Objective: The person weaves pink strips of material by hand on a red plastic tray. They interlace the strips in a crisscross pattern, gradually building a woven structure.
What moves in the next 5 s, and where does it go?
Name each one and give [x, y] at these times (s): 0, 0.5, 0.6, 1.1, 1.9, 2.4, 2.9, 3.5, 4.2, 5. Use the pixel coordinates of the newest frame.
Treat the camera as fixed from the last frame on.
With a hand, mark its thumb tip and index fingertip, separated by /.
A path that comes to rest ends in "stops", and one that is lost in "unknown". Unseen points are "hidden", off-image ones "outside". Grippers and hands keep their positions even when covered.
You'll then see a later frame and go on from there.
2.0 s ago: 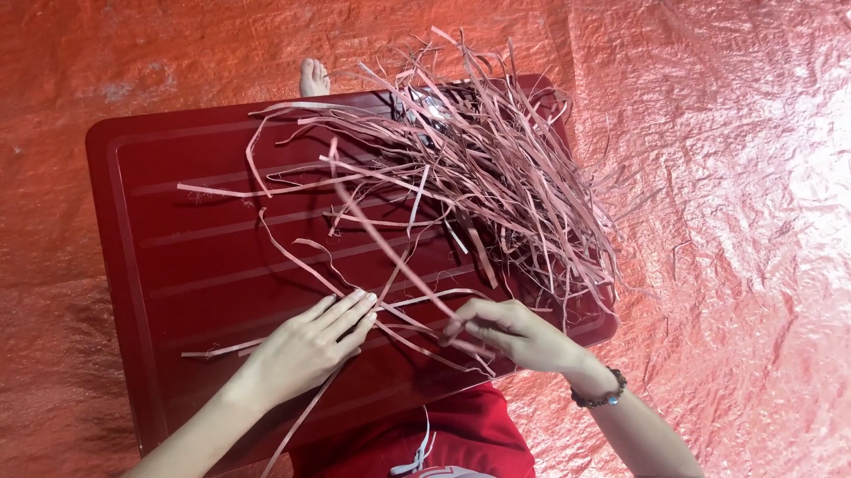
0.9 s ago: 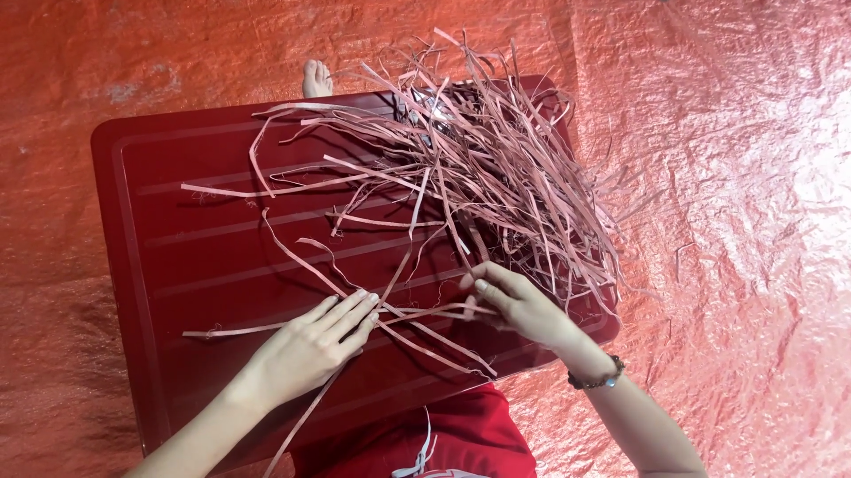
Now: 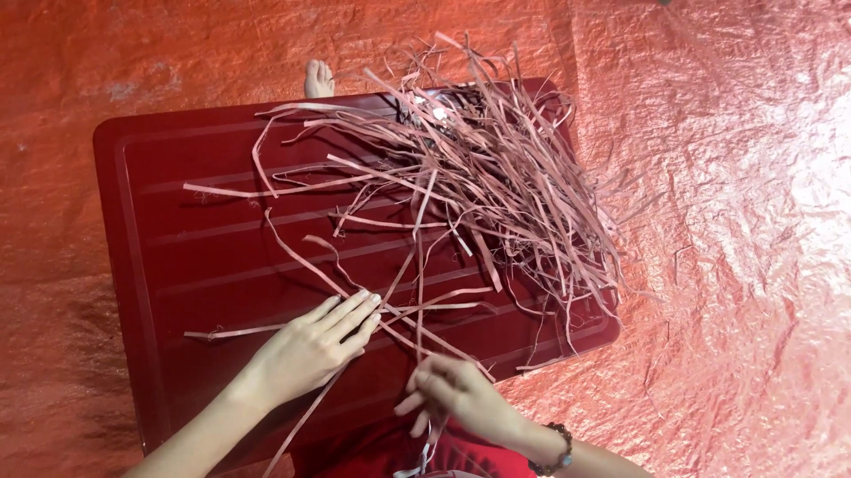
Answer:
long pink strip: [420, 332] [387, 336] [385, 336] [387, 335] [387, 333] [385, 333] stops
left hand: [352, 346]/[378, 317] [340, 341]/[378, 317] [342, 342]/[379, 317] [378, 370]/[376, 316] stops
right hand: [418, 370]/[417, 385] [361, 392]/[357, 402] [354, 397]/[351, 407] [353, 403]/[357, 429] [449, 281]/[428, 270] [421, 267]/[423, 266] [415, 302]/[412, 294] [420, 314]/[412, 304] [399, 316]/[410, 317] [399, 324]/[399, 317]

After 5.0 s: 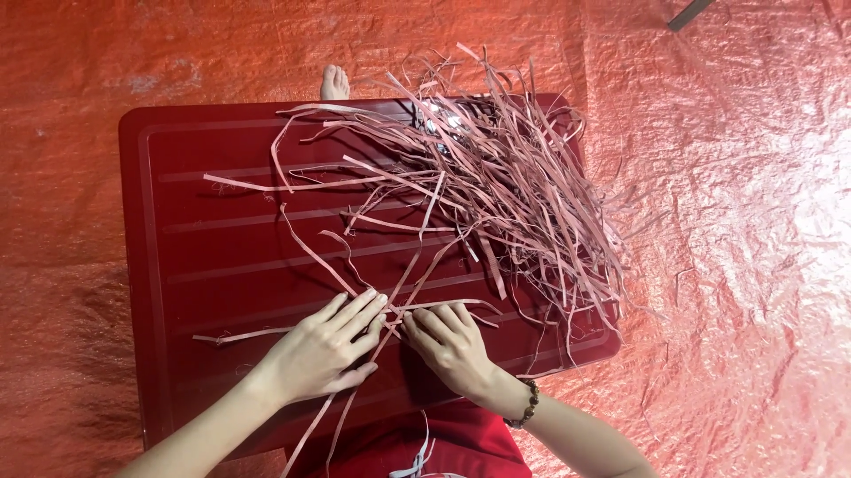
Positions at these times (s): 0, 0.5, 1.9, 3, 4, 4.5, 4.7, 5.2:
left hand: [376, 366]/[382, 324] [385, 365]/[384, 320] [379, 362]/[395, 320] [386, 352]/[395, 314] [386, 348]/[396, 310] [389, 349]/[395, 314] [392, 348]/[399, 307] [380, 335]/[384, 296]
right hand: [405, 324]/[405, 316] [406, 326]/[407, 315] [432, 315]/[437, 318] [444, 323]/[438, 320] [421, 334]/[414, 317] [418, 324]/[414, 311] [414, 320]/[410, 314] [403, 324]/[404, 312]

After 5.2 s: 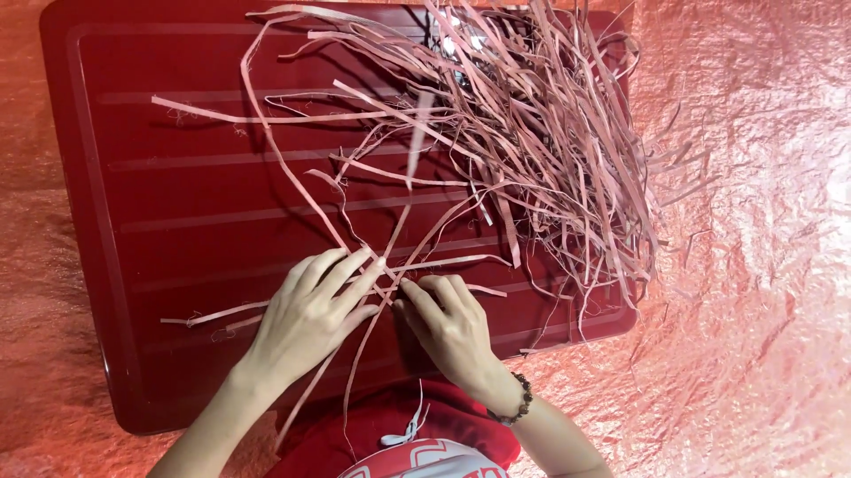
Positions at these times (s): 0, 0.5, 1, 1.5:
left hand: [375, 306]/[381, 263] [374, 306]/[380, 260] [374, 312]/[382, 263] [363, 304]/[368, 280]

